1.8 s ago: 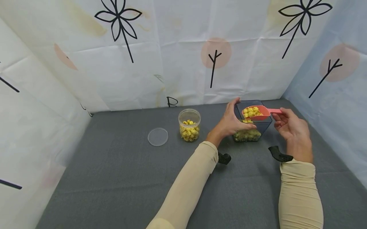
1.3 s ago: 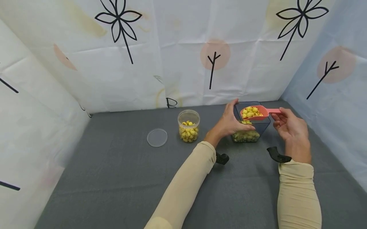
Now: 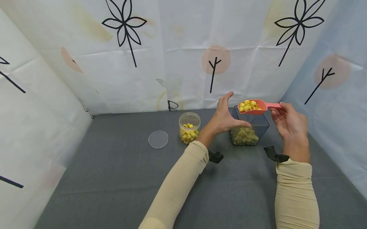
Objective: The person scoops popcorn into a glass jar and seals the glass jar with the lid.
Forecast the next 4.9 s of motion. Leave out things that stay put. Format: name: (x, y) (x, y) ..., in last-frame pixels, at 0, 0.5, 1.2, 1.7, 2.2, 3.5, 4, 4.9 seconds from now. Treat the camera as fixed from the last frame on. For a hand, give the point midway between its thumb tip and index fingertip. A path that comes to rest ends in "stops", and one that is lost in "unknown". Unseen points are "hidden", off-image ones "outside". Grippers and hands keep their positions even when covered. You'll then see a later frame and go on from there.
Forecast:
pink plastic scoop: (258, 107) (249, 103) (226, 102) (214, 103) (206, 106) (204, 111) stops
left hand: (242, 107) (232, 100) (211, 102) unknown
right hand: (280, 101) (271, 96) (247, 94) (233, 95) (224, 97) (221, 102) stops

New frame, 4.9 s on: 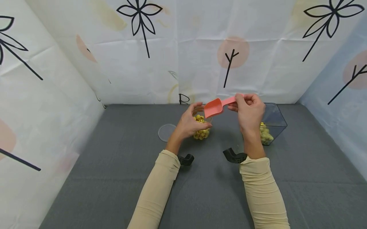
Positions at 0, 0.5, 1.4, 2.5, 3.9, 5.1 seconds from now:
pink plastic scoop: (218, 106) (219, 106) (228, 101) (261, 93) (278, 109) (275, 115)
left hand: (207, 114) (207, 113) (209, 109) (236, 102) (264, 109) (266, 111)
right hand: (238, 96) (239, 96) (250, 91) (291, 84) (301, 96) (286, 105)

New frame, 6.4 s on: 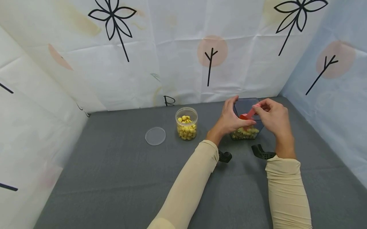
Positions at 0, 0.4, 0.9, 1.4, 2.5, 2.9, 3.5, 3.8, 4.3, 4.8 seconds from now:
pink plastic scoop: (249, 114) (248, 115) (249, 115) (250, 114) (253, 112) (254, 114) (255, 114) (256, 113) (257, 113) (260, 110)
right hand: (256, 107) (254, 107) (256, 104) (259, 103) (270, 101) (271, 103) (272, 104) (273, 104) (276, 104) (281, 102)

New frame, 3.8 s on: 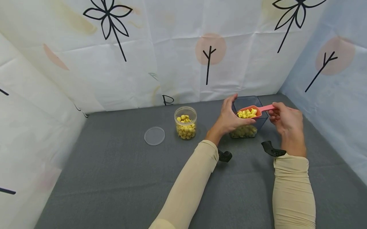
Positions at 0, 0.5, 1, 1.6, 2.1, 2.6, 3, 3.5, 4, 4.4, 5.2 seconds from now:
pink plastic scoop: (255, 111) (257, 111) (260, 108) (261, 105) (261, 102) (255, 99) (244, 96) (228, 94) (215, 94) (207, 98) (202, 103)
left hand: (246, 106) (246, 106) (245, 106) (246, 105) (244, 104) (238, 99) (230, 95) (215, 92) (199, 93) (189, 98) (187, 108)
right hand: (272, 102) (275, 102) (280, 99) (283, 97) (285, 94) (279, 92) (267, 89) (250, 85) (236, 86) (227, 89) (219, 93)

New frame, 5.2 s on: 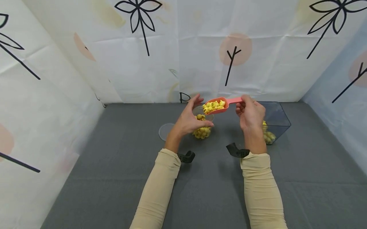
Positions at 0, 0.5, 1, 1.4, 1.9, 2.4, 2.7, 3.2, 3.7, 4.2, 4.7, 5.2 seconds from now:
pink plastic scoop: (221, 104) (221, 106) (221, 106) (221, 104) (220, 105) (222, 103) (228, 100) (245, 95) (263, 94) (276, 95) (280, 104) (275, 111)
left hand: (206, 108) (207, 110) (207, 111) (208, 112) (208, 111) (208, 112) (209, 112) (217, 109) (234, 105) (253, 104) (261, 107) (264, 109)
right hand: (241, 96) (241, 96) (242, 95) (241, 93) (240, 92) (245, 91) (253, 91) (273, 89) (295, 88) (310, 87) (311, 94) (296, 98)

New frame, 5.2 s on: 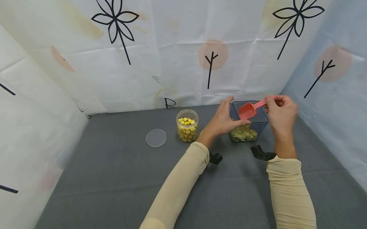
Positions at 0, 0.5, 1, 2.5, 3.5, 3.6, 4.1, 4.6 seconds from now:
pink plastic scoop: (251, 109) (250, 112) (251, 115) (247, 117) (253, 116) stops
right hand: (268, 97) (259, 102) (259, 104) (255, 107) (271, 105) stops

